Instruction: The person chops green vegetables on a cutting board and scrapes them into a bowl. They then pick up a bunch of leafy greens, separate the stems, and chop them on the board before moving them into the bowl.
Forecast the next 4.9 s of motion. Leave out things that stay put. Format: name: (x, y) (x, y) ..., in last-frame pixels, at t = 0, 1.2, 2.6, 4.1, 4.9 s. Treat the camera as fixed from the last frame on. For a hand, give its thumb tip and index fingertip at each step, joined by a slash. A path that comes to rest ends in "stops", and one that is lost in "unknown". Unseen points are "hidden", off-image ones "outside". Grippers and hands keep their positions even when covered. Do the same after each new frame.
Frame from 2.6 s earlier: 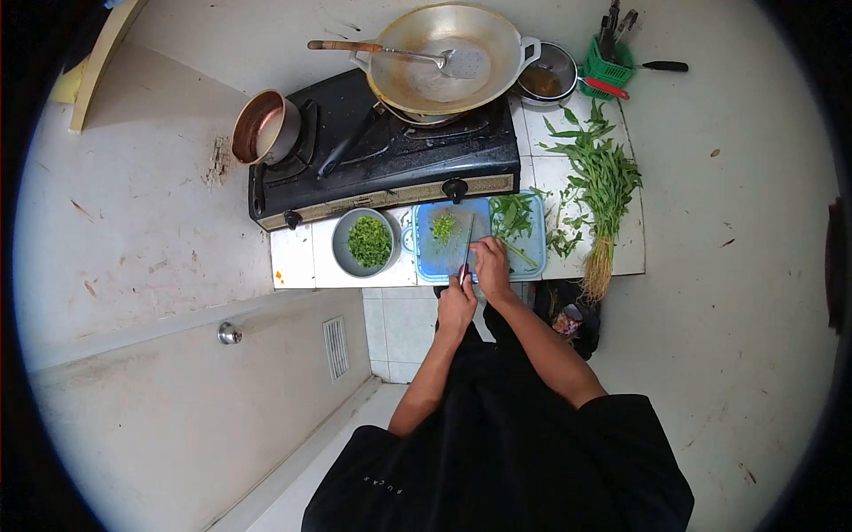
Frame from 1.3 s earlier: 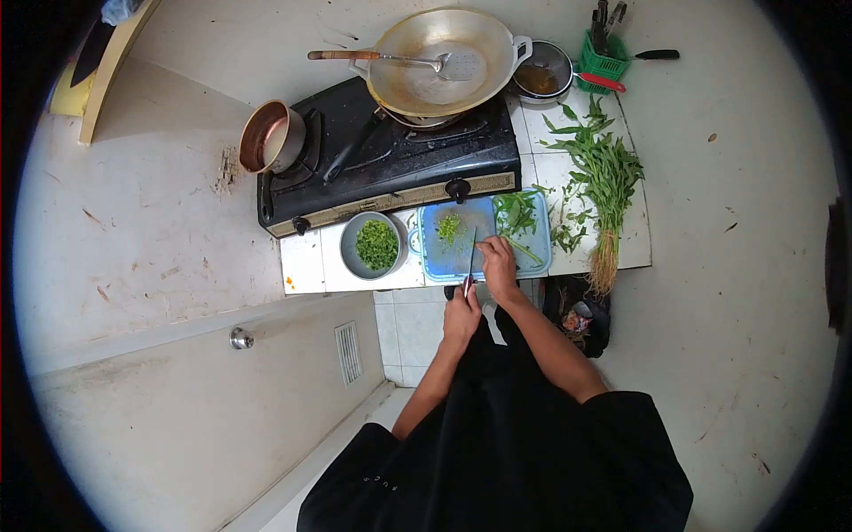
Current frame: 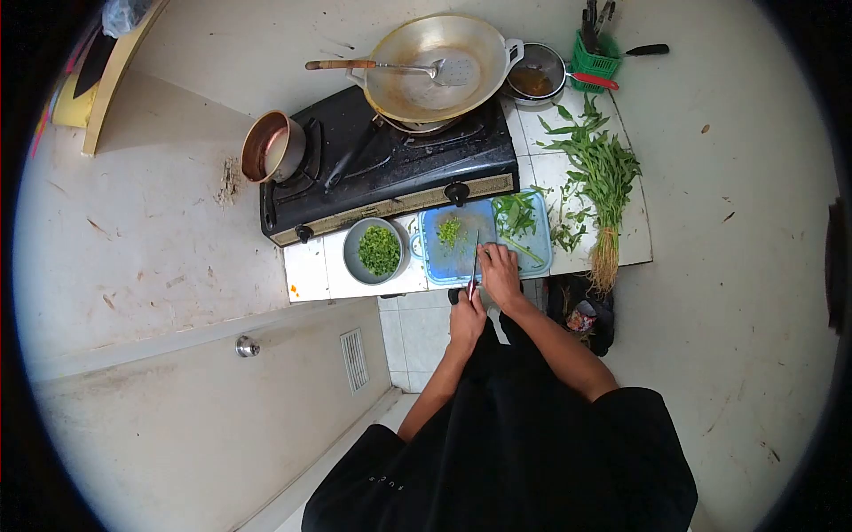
left hand: (477, 287)/(469, 292) (477, 279)/(470, 287) (473, 268)/(467, 277) (474, 286)/(466, 292) (471, 283)/(460, 285)
right hand: (483, 258)/(480, 243) (487, 247)/(485, 230) (484, 245)/(483, 227) (485, 244)/(483, 228) (516, 248)/(516, 237)

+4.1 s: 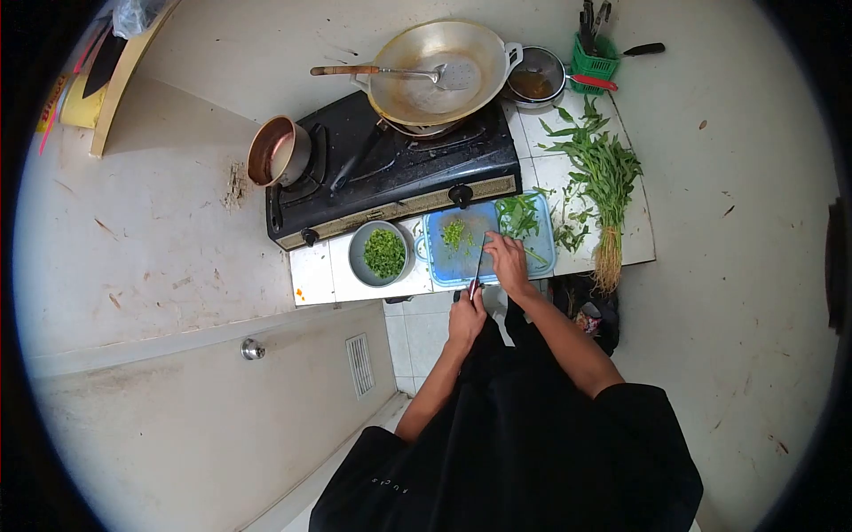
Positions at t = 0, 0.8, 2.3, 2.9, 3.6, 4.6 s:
long green vegetable stem: (532, 254) (525, 246) (483, 245) stops
right hand: (489, 245)/(487, 230) (520, 249)/(520, 238) (490, 251)/(475, 241) (489, 252)/(474, 240) (482, 244)/(477, 241) (480, 244)/(478, 241)

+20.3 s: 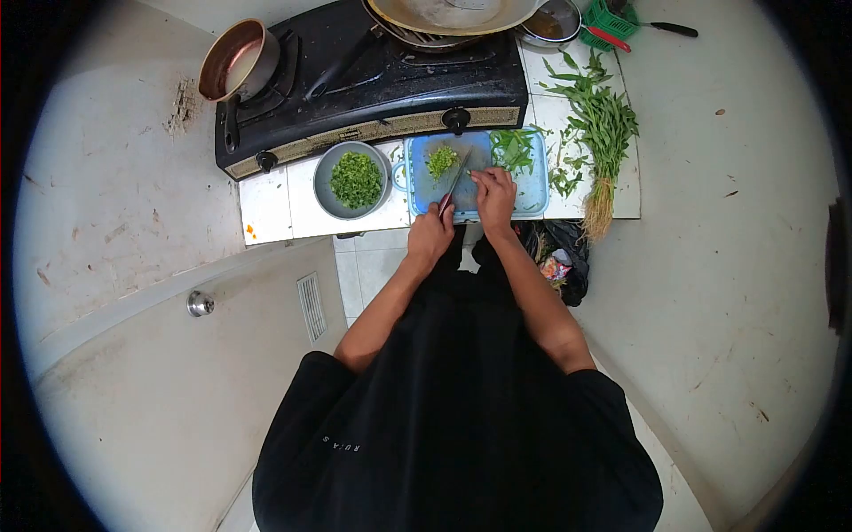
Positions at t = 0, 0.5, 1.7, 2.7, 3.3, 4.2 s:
kitchen knife with red handle: (454, 184) (465, 182) (466, 184) (512, 185) (486, 212) (477, 202)
left hand: (450, 205)/(436, 210) (460, 204)/(445, 210) (460, 205)/(446, 209) (475, 186)/(475, 177) (464, 189)/(463, 185) (462, 190)/(463, 185)
right hand: (479, 176)/(475, 170) (479, 177)/(475, 171) (477, 176)/(476, 172) (503, 208)/(500, 206) (488, 235)/(492, 229) (486, 228)/(491, 223)

